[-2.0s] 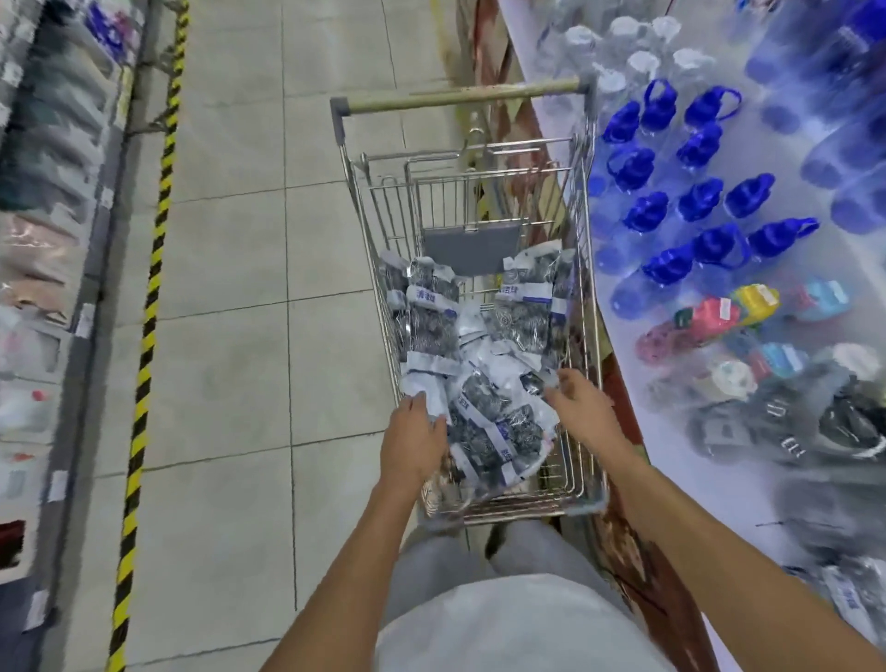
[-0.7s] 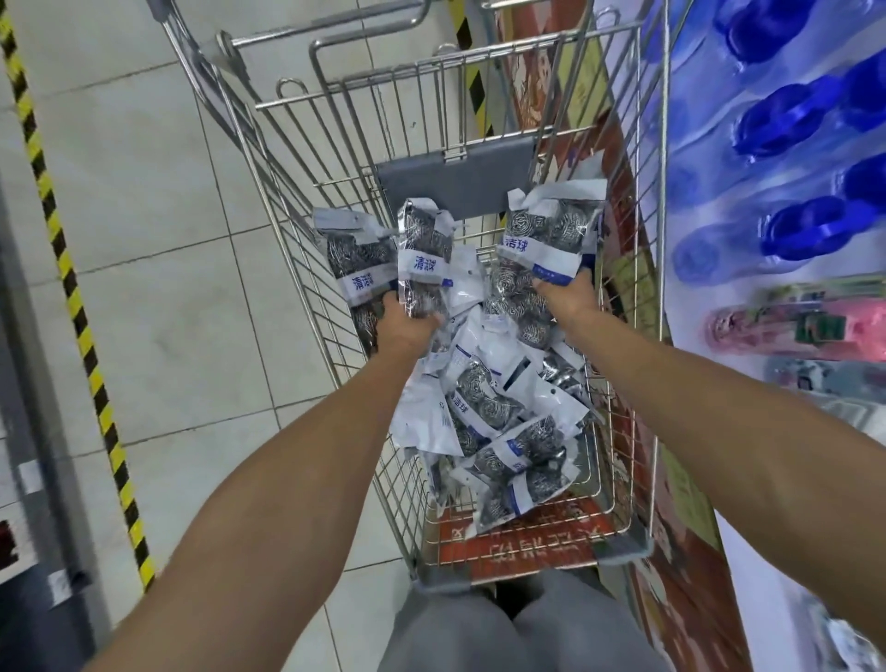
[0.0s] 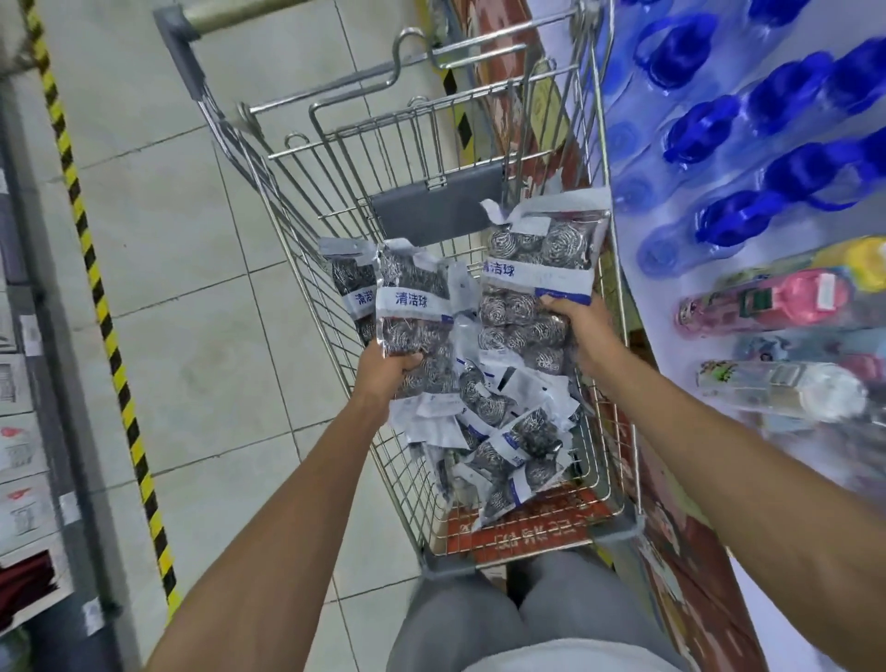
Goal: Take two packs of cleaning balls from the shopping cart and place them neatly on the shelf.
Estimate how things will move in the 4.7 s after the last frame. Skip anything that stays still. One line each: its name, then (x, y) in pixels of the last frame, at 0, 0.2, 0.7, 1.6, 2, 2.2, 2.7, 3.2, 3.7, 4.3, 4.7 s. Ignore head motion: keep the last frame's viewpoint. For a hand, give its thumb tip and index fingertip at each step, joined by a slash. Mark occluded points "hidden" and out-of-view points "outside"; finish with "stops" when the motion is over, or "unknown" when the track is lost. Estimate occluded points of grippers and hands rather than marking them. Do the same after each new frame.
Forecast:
large pack of steel scourers: (417, 326) (421, 341) (459, 441) outside outside outside outside outside outside outside outside
large pack of steel scourers: (537, 288) (565, 318) (659, 512) outside outside outside outside outside outside outside outside
left hand: (418, 362)/(411, 340) (419, 373)/(405, 342) (448, 446)/(429, 402) outside/(719, 624) outside outside outside outside outside outside outside
right hand: (540, 304)/(550, 288) (575, 329)/(588, 307) (675, 506)/(670, 448) outside outside outside outside outside outside outside outside

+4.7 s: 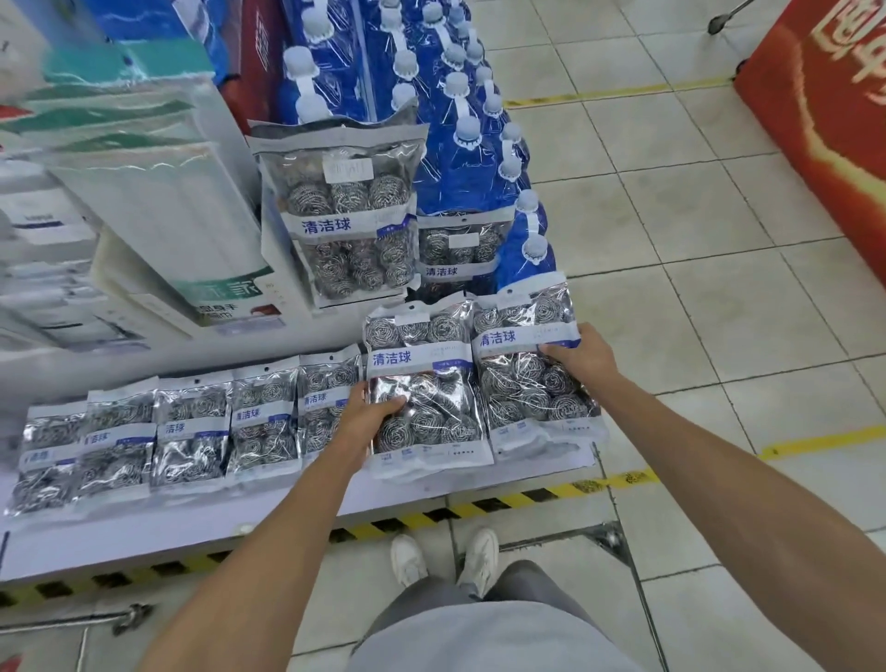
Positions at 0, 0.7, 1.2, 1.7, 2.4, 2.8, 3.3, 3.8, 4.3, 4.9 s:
left hand: (409, 396)/(376, 380) (387, 404)/(361, 387) (272, 479)/(248, 466) (111, 653)/(83, 645) outside outside outside outside outside outside
right hand: (542, 346)/(561, 334) (546, 366)/(564, 345) (385, 419)/(380, 387) (205, 540)/(193, 501) outside outside outside outside outside outside

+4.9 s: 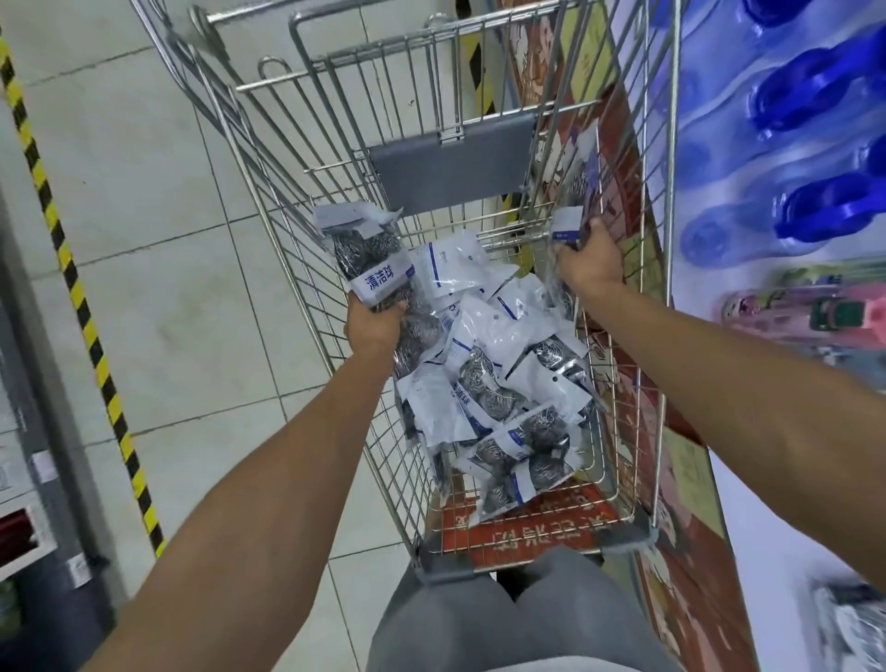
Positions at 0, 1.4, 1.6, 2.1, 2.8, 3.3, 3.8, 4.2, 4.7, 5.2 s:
large pack of steel scourers: (381, 281) (648, 651) outside outside outside outside outside outside outside outside
large pack of steel scourers: (573, 215) outside outside outside outside outside outside outside outside outside
left hand: (399, 308)/(377, 293) outside/(641, 610) outside outside outside outside outside outside outside outside
right hand: (558, 247)/(576, 232) outside outside outside outside outside outside outside outside outside

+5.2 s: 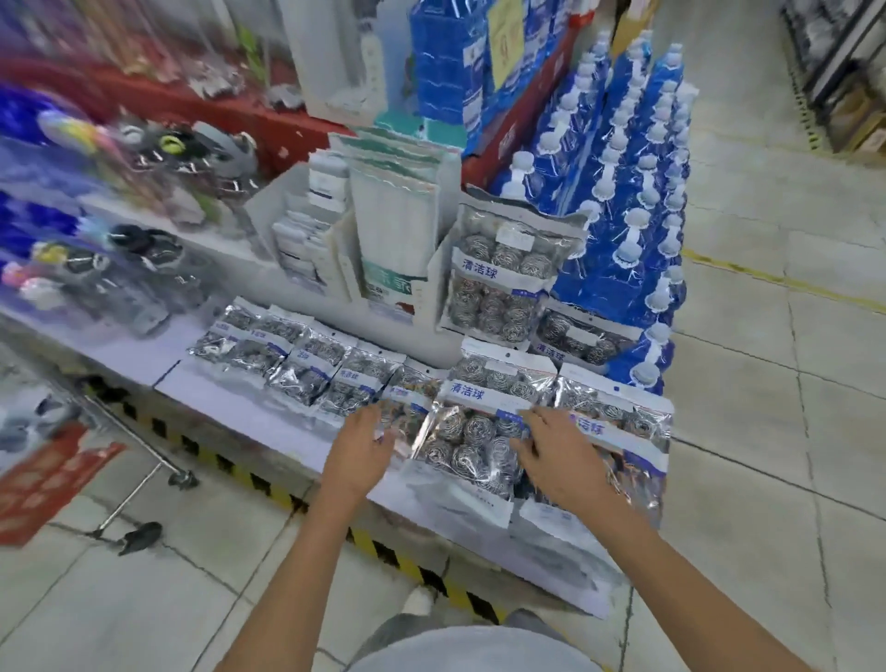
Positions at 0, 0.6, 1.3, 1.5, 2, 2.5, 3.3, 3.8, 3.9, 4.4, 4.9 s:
small pack of steel scourers: hidden hidden hidden hidden (0, 447) (0, 447) outside outside outside outside outside
left hand: (392, 428)/(379, 407) (92, 615)/(66, 609) outside outside outside outside outside outside outside outside outside
right hand: (515, 436)/(522, 412) (208, 501)/(202, 472) (45, 472)/(59, 450) (14, 448)/(28, 432) outside outside outside outside/(5, 379) outside outside/(7, 368) outside

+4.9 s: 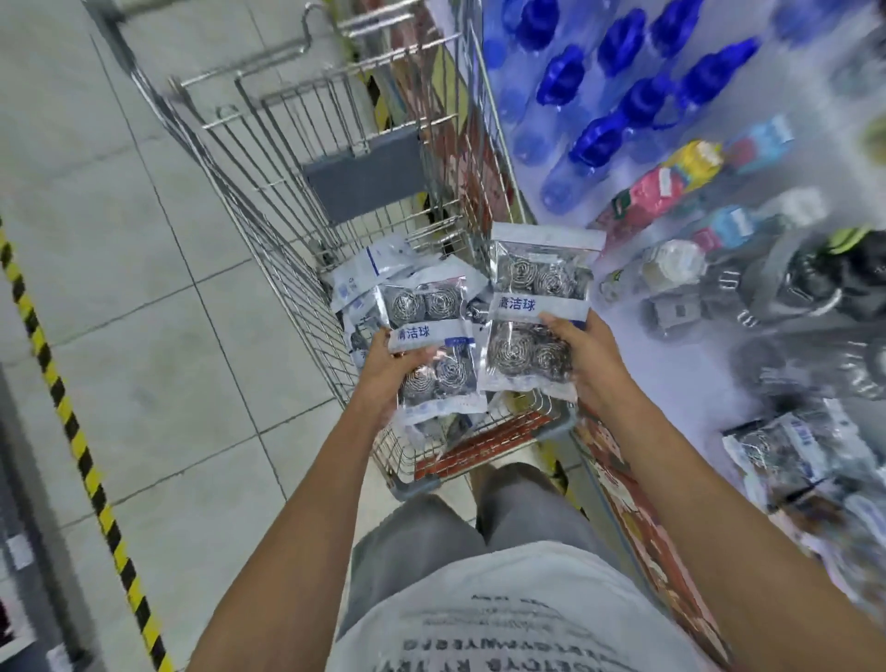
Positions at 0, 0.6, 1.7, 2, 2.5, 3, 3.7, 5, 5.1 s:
small pack of steel scourers: (431, 346) (551, 437) (779, 582) (807, 511) (807, 453) (804, 448) (793, 460) stops
small pack of steel scourers: (537, 310) (722, 546) outside outside outside outside outside stops
left hand: (442, 344)/(402, 321) (583, 476)/(544, 385) (809, 624)/(802, 572) (834, 535)/(836, 508) (842, 480)/(803, 424) (827, 460)/(811, 421) (834, 505)/(806, 458) (418, 493)/(398, 476) (415, 475)/(399, 464)
right hand: (541, 314)/(549, 303) (734, 556)/(732, 544) outside outside outside outside outside (502, 459)/(506, 429) (491, 429)/(495, 402)

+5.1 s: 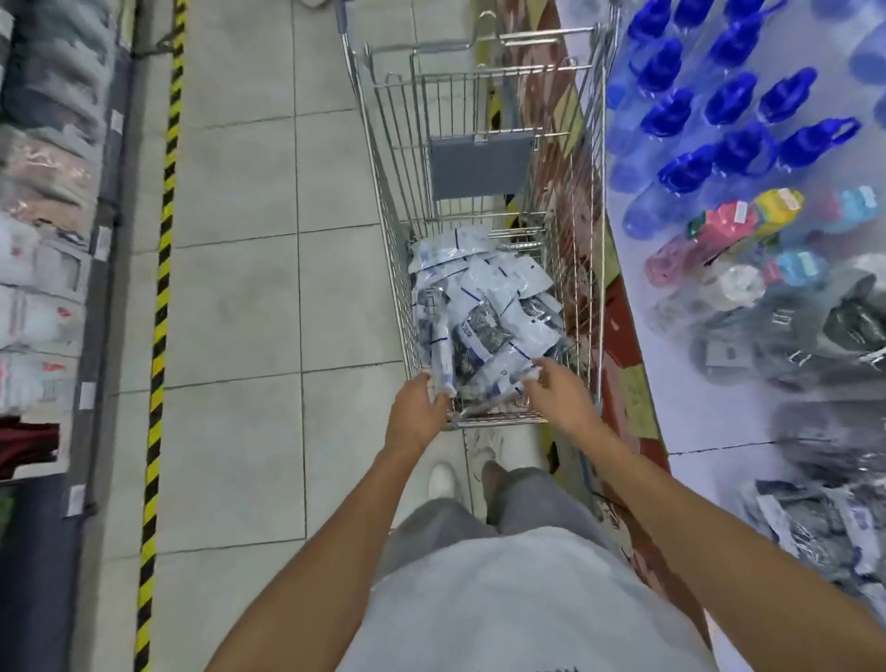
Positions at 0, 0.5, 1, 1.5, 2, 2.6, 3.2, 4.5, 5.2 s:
small pack of steel scourers: (440, 349) (440, 349) (441, 342) (444, 324) (449, 286) (459, 303) (578, 436) (811, 537) (804, 508)
small pack of steel scourers: (482, 330) (482, 330) (475, 331) (497, 291) (539, 280) (583, 369) (639, 564) outside outside
left hand: (444, 392)/(432, 384) (459, 354)/(434, 355) (449, 356)/(439, 351) (446, 332)/(448, 322) (441, 300)/(443, 293) (430, 314)/(441, 309) (555, 458)/(560, 451) (848, 577)/(850, 561) (869, 537)/(844, 494)
right hand: (523, 377)/(533, 361) (486, 320)/(482, 299) (488, 333)/(504, 325) (516, 305)/(521, 288) (563, 261)/(568, 259) (651, 327)/(623, 334) (675, 572)/(662, 559) outside outside

